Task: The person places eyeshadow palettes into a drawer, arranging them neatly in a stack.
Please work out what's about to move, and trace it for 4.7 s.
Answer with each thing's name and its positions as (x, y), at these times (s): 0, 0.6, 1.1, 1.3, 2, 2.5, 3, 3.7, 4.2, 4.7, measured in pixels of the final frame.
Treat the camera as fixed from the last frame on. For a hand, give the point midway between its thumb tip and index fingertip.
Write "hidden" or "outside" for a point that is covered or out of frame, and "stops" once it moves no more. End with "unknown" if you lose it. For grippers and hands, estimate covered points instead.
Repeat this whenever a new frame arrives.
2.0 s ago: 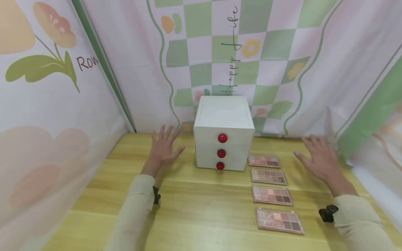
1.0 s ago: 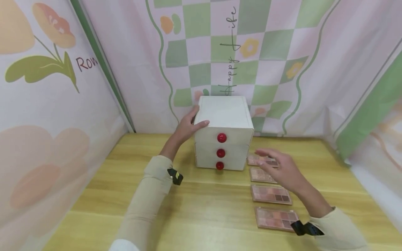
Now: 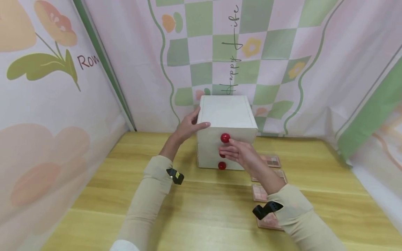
white drawer with red knob: (226, 135) (226, 135) (225, 135) (225, 136) (226, 138) (226, 141) (227, 146) (227, 151) (227, 154) (228, 155)
right hand: (233, 142) (229, 138) (229, 138) (229, 139) (229, 146) (229, 153) (228, 161) (228, 173) (229, 181) (230, 182)

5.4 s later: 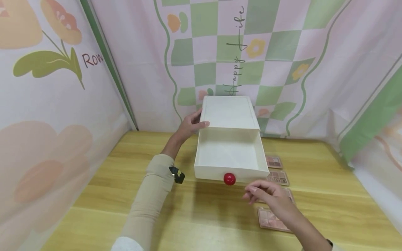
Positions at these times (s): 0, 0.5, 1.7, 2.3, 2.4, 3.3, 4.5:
right hand: (256, 189) (284, 181) (289, 160) (284, 161) (283, 161) (283, 163) (287, 160)

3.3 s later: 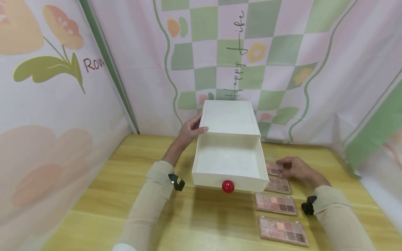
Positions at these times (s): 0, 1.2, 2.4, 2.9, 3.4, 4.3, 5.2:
pink eyeshadow palette: (271, 169) (273, 165) (282, 154) (284, 153) (288, 150) (281, 150) (256, 149)
right hand: (285, 169) (290, 166) (304, 158) (307, 157) (311, 154) (305, 152) (280, 151)

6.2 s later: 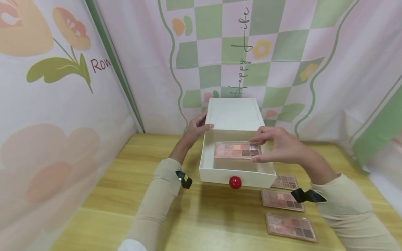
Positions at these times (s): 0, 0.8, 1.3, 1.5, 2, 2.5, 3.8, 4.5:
pink eyeshadow palette: (237, 151) (225, 157) (224, 157) stops
right hand: (258, 153) (245, 157) (245, 160) (245, 160) (251, 154) (263, 154) (292, 159) (305, 166)

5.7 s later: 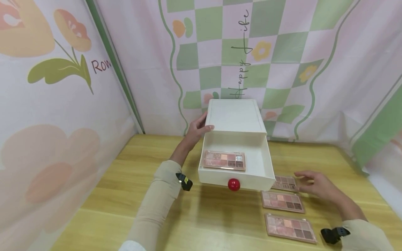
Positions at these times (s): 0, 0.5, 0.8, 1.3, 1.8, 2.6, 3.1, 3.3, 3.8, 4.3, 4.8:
beige eyeshadow palette with lettering: (281, 183) (281, 183) (281, 183) (281, 183) (281, 183) (282, 181) (286, 178) (288, 175) (290, 171) (293, 168) (294, 165)
right hand: (303, 182) (299, 182) (297, 183) (296, 184) (296, 184) (297, 184) (302, 181) (304, 179) (307, 174) (314, 171) (317, 169)

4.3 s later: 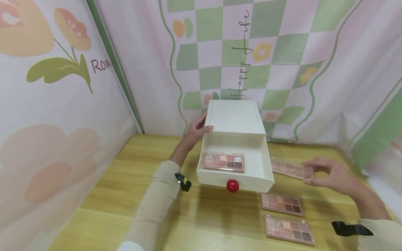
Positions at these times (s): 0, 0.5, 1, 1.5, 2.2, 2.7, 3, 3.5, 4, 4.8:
beige eyeshadow palette with lettering: (292, 169) (294, 167) (296, 162) (299, 156) (288, 155) (272, 153) (265, 152) (252, 151) (238, 152) (225, 157)
right hand: (314, 173) (317, 170) (319, 168) (322, 162) (311, 160) (295, 158) (288, 156) (275, 154) (258, 155) (245, 158)

